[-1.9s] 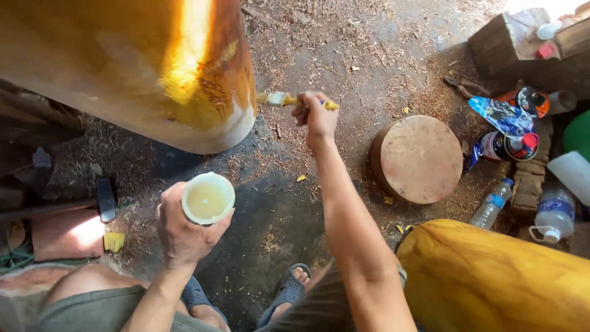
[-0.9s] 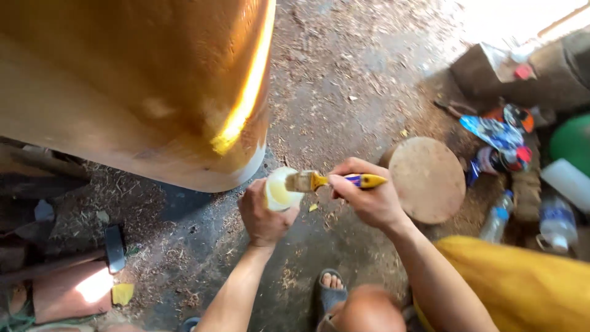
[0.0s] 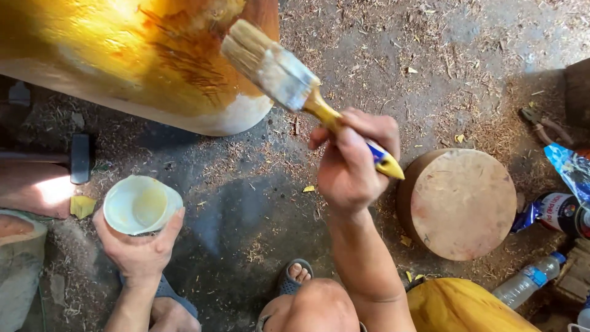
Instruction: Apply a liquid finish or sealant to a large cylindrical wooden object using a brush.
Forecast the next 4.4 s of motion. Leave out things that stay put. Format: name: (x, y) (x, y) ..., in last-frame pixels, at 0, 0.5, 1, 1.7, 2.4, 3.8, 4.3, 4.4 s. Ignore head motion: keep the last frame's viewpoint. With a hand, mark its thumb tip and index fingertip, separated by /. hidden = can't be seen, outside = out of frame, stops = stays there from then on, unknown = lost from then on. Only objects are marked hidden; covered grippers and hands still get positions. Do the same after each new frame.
yellow-handled paintbrush: (313, 101) (291, 120) (308, 109) (290, 115) (305, 127) hidden outside outside
translucent plastic cup: (142, 207) (150, 201) (151, 205) (156, 209) (169, 202) (193, 196) (183, 200) (180, 198)
left hand: (180, 211)/(121, 199) (185, 205)/(128, 191) (187, 209)/(132, 194) (191, 213)/(137, 195) (201, 212)/(146, 190) (220, 212)/(169, 188) (212, 216)/(162, 192) (209, 215)/(159, 192)
right hand: (337, 124)/(335, 116) (295, 136)/(293, 136) (310, 122)/(307, 117) (300, 125)/(299, 120) (317, 136)/(315, 131) outside outside outside

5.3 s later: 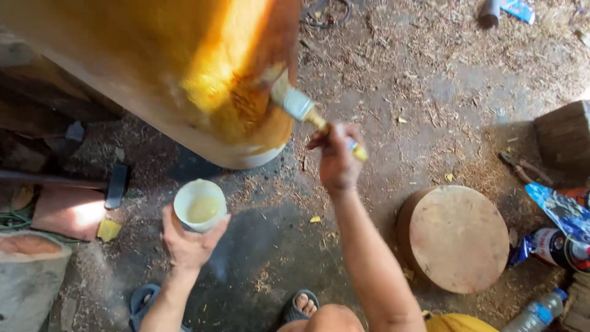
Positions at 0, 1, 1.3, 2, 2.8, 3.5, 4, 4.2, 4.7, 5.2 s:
yellow-handled paintbrush: (315, 118) (300, 191) (284, 213) (290, 153) (268, 180) (250, 162) (268, 187) (271, 183) (270, 181) (292, 172)
translucent plastic cup: (200, 206) (212, 210) (241, 201) (235, 169) (195, 182) (195, 188) (190, 192) (191, 193) (195, 191) (197, 190)
left hand: (226, 219)/(188, 199) (227, 214)/(190, 197) (250, 206)/(224, 185) (254, 184)/(223, 163) (219, 192)/(184, 181) (217, 196)/(181, 184) (215, 199)/(180, 188) (216, 199)/(180, 187) (220, 198)/(186, 185) (219, 201)/(186, 185)
right hand: (338, 130)/(333, 129) (311, 199)/(308, 198) (292, 216)/(293, 211) (307, 171)/(305, 166) (278, 198)/(269, 194) (268, 183)/(247, 173) (278, 210)/(266, 201) (280, 198)/(275, 194) (282, 188)/(280, 186) (300, 180)/(300, 178)

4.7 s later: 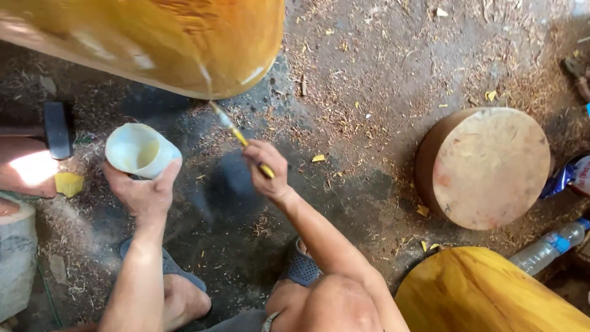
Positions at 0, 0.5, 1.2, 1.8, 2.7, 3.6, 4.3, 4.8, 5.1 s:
yellow-handled paintbrush: (239, 136) (268, 124) (300, 103) (266, 124) (203, 151) hidden hidden hidden hidden
translucent plastic cup: (142, 152) (144, 151) (143, 159) (124, 160) (43, 60) outside hidden hidden hidden
left hand: (177, 159)/(128, 144) (177, 162)/(127, 145) (178, 168)/(125, 152) (164, 165)/(104, 155) (79, 79)/(18, 57) unknown
right hand: (256, 144)/(252, 144) (279, 134)/(279, 132) (293, 122)/(293, 116) (269, 141)/(268, 138) (221, 174)/(193, 166) unknown

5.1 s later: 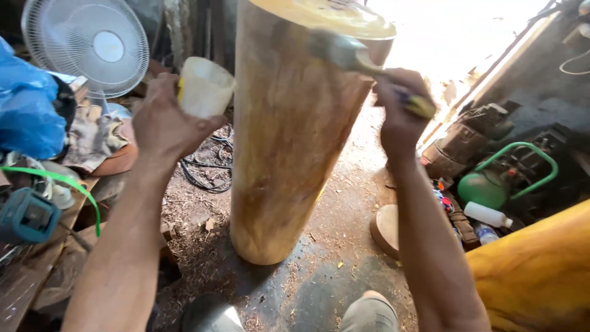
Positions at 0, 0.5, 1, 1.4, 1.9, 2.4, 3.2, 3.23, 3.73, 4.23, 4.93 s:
yellow-handled paintbrush: (371, 70) (329, 94) (387, 115) (261, 128) (267, 45) (271, 27) outside (289, 6) (199, 2) (299, 42) (327, 50)
translucent plastic cup: (205, 89) (195, 97) (170, 113) (176, 117) (183, 124) (175, 125) (184, 136) (186, 136) (190, 141) (191, 143) (196, 144)
left hand: (221, 118)/(178, 82) (213, 126)/(170, 92) (193, 138)/(148, 109) (199, 142)/(157, 116) (202, 145)/(161, 118) (197, 146)/(155, 123) (203, 156)/(163, 131) (205, 157)/(165, 132) (209, 160)/(170, 135) (210, 162)/(171, 137) (214, 162)/(177, 138)
right hand: (383, 81)/(384, 76) (319, 107)/(315, 102) (389, 128)/(387, 124) (265, 146)/(264, 143) (278, 53)/(275, 51) (227, 5)/outside outside outside (204, 13)/(218, 14) (329, 22)/(339, 24) (332, 59)/(328, 60)

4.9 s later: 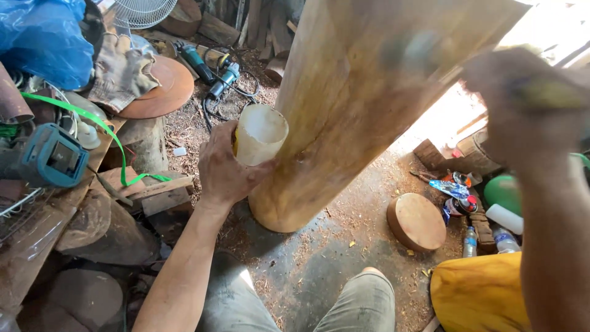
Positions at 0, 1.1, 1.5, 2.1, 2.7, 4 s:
yellow-handled paintbrush: (466, 72) outside (332, 6) (426, 142) (521, 94) (379, 227)
translucent plastic cup: (259, 135) (252, 144) (250, 146) (259, 156) (289, 168) (339, 220)
left hand: (274, 158)/(240, 124) (268, 166)/(232, 132) (267, 167)/(229, 135) (273, 175)/(243, 143) (301, 192)/(274, 156) (341, 235)/(332, 199)
right hand: (469, 84)/(462, 84) (368, 7)/(379, 8) (333, 12)/(337, 24) (411, 159)/(410, 153) (494, 89)/(491, 86) (380, 240)/(368, 231)

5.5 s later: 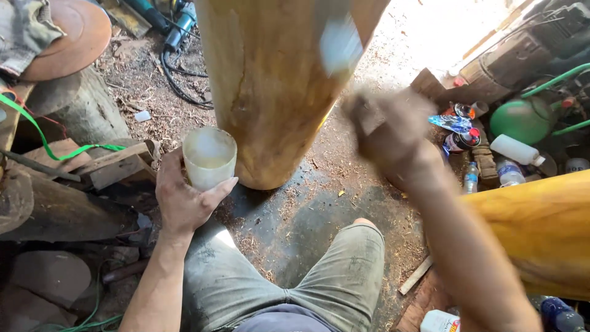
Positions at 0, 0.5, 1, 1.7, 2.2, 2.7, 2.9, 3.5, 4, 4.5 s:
yellow-handled paintbrush: (355, 88) (395, 74) (331, 131) (374, 96) (302, 120) (320, 46) (268, 121) (235, 173) outside hidden
translucent plastic cup: (209, 159) (212, 169) (210, 176) (219, 179) (219, 184) (216, 186) (214, 184) (235, 175) (230, 87) (196, 106)
left hand: (233, 179)/(196, 147) (234, 187)/(197, 158) (231, 194)/(194, 166) (239, 196)/(204, 171) (238, 199)/(205, 175) (233, 200)/(200, 178) (230, 197)/(194, 175) (253, 186)/(215, 160) (239, 113)/(203, 86) (211, 128)/(169, 104)
right hand: (353, 126)/(337, 117) (390, 109)/(375, 96) (342, 148)/(332, 140) (371, 118)/(362, 111) (311, 142)/(304, 135) (307, 83)/(289, 76) (280, 148)/(273, 136) (238, 178)/(238, 169) outside outside

